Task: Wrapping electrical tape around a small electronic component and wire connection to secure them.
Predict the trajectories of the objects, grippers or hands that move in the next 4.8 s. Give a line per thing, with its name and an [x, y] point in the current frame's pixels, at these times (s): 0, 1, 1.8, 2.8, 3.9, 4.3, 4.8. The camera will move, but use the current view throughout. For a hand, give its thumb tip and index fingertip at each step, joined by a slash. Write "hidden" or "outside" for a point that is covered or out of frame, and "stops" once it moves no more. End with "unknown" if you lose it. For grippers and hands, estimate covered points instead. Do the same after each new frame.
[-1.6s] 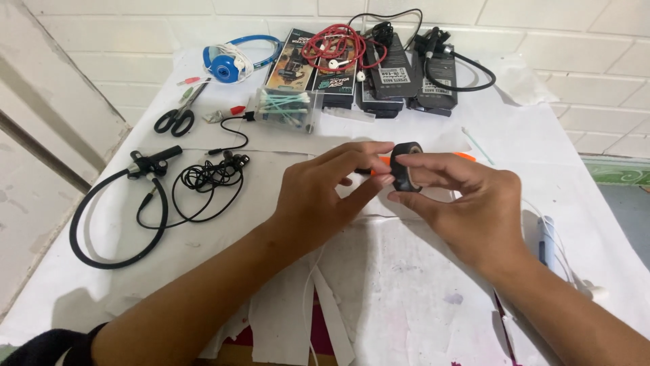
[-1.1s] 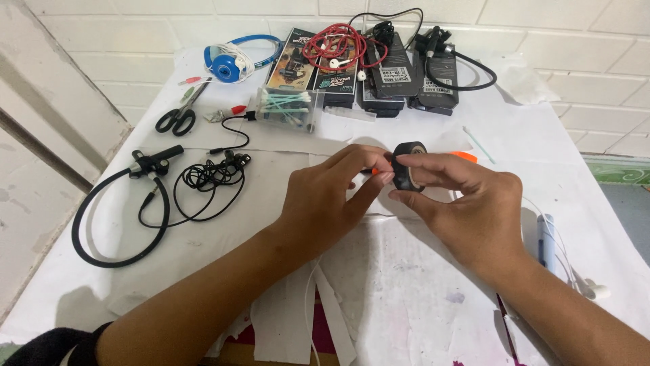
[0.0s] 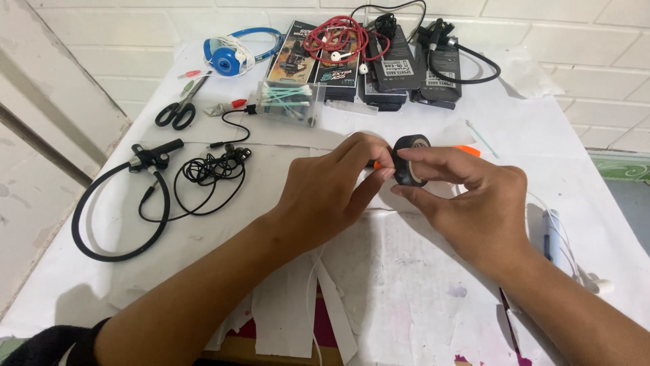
left hand: [385, 167]/[381, 170] [391, 170]/[394, 167] [390, 170]/[393, 173] [392, 169]/[393, 162] [385, 163]/[387, 169] [381, 165]/[381, 166] [388, 163]/[384, 163]

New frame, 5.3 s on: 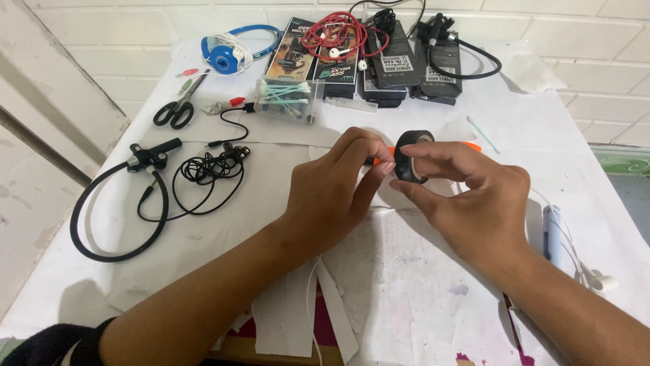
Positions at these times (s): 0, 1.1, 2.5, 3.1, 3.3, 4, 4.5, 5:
left hand: [384, 161]/[383, 163] [392, 166]/[372, 156] [370, 163]/[377, 167] [400, 171]/[381, 158] [396, 164]/[382, 164] [388, 155]/[380, 165] [398, 165]/[382, 158] [391, 162]/[380, 168]
right hand: [395, 184]/[410, 152] [391, 180]/[413, 142] [385, 187]/[405, 150] [395, 178]/[413, 145] [390, 179]/[410, 150] [383, 186]/[404, 144] [390, 179]/[407, 142] [389, 183]/[406, 139]

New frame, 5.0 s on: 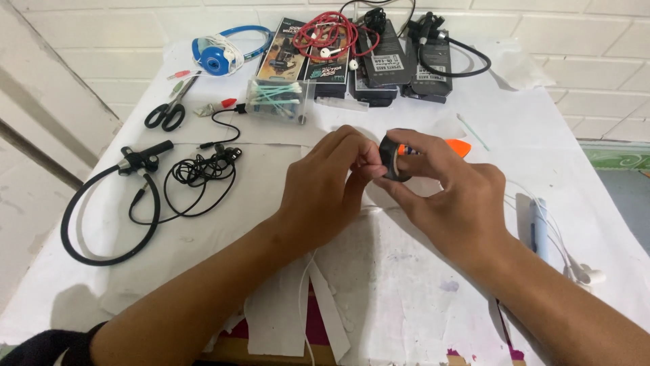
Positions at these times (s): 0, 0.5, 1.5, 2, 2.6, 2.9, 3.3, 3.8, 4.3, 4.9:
black electrical tape roll: [395, 158] [391, 156] [387, 155] [414, 145] [436, 139] [388, 206] [385, 178] [387, 175] stops
white wired earphones: [374, 207] [374, 207] [374, 207] [374, 207] [372, 194] [353, 146] [374, 135] [380, 150] [379, 153] [380, 157]
left hand: [383, 161]/[373, 167] [368, 157]/[369, 166] [377, 156]/[371, 166] [391, 179]/[373, 158] [365, 198]/[361, 195] [353, 151]/[354, 139] [363, 144]/[371, 130] [369, 156]/[385, 142] [372, 160]/[385, 146] [375, 161]/[388, 149]
right hand: [382, 182]/[397, 138] [377, 181]/[396, 135] [381, 177]/[381, 155] [424, 134]/[421, 128] [461, 114]/[447, 107] [394, 183]/[374, 189] [389, 168]/[386, 138] [391, 164]/[386, 138] [394, 160]/[387, 139] [395, 154]/[387, 139]

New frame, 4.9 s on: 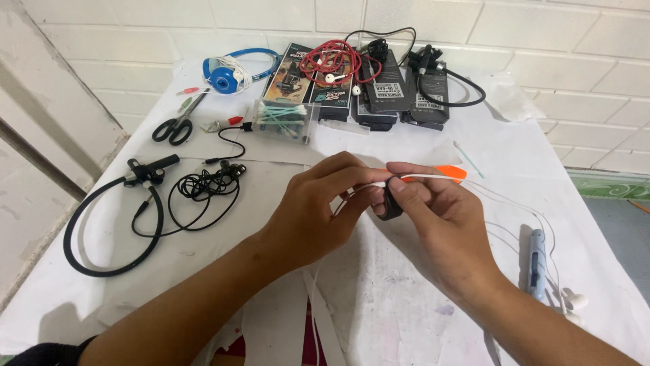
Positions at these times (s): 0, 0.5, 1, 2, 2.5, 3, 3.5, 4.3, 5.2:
black electrical tape roll: [392, 198] [388, 193] [388, 192] [389, 190] [389, 188] [392, 193] [389, 190] [390, 189] [389, 181]
left hand: [378, 188]/[390, 177] [379, 190]/[383, 183] [382, 193]/[384, 189] [381, 191]/[383, 188] [389, 194]/[383, 194] [384, 191]/[386, 170] [378, 182]/[387, 169] [380, 192]/[386, 175] [374, 187]/[383, 174]
right hand: [397, 182]/[389, 166] [400, 181]/[389, 165] [404, 179]/[390, 163] [407, 181]/[393, 158] [401, 185]/[392, 199] [400, 188]/[392, 169] [388, 196]/[392, 169] [399, 185]/[397, 177] [387, 199]/[396, 173]

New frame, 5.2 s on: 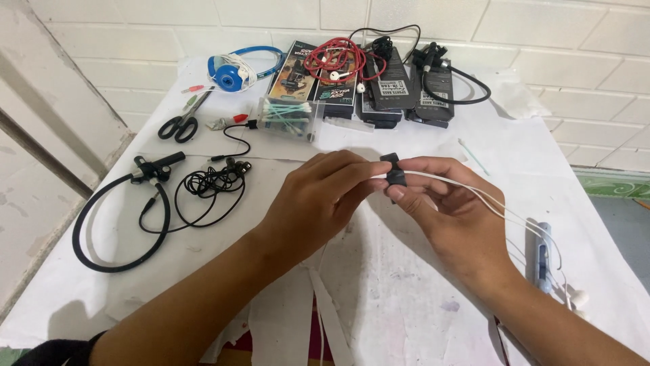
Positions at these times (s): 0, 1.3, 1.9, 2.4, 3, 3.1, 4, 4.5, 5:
black electrical tape roll: [393, 176] [393, 172] [396, 173] [400, 166] [380, 162] [379, 161] [368, 157] [373, 154] [379, 152]
white wired earphones: [389, 176] [400, 194] [402, 204] [396, 191] [386, 196] [385, 195] [378, 191] stops
left hand: [378, 183]/[387, 169] [394, 199]/[392, 193] [393, 207]/[394, 198] [394, 201]/[383, 181] [385, 184]/[386, 175] [384, 182]/[383, 177] [375, 173]/[374, 180] [377, 179]/[368, 182] [380, 179]/[371, 181]
right hand: [391, 195]/[400, 168] [388, 201]/[402, 164] [403, 199]/[410, 158] [400, 190]/[417, 171] [389, 198]/[401, 189] [385, 204]/[400, 191] [387, 196]/[388, 191] [385, 192]/[393, 190] [391, 190]/[399, 189]

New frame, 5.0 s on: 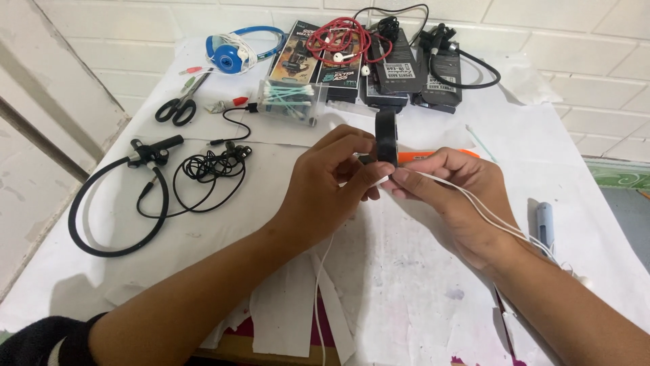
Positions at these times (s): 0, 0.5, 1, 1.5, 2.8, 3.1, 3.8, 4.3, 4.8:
left hand: [388, 165]/[378, 167] [391, 168]/[380, 171] [389, 169]/[386, 168] [396, 175]/[386, 174] [394, 174]/[395, 168] [391, 168]/[384, 176] [388, 165]/[387, 159] [381, 160]/[370, 162] [385, 172]/[373, 173]
right hand: [398, 176]/[406, 176] [392, 185]/[407, 161] [392, 186]/[416, 168] [392, 181]/[436, 180] [399, 179]/[430, 172] [393, 178]/[407, 168] [399, 174]/[406, 172] [393, 224]/[395, 236] [399, 186]/[402, 170]

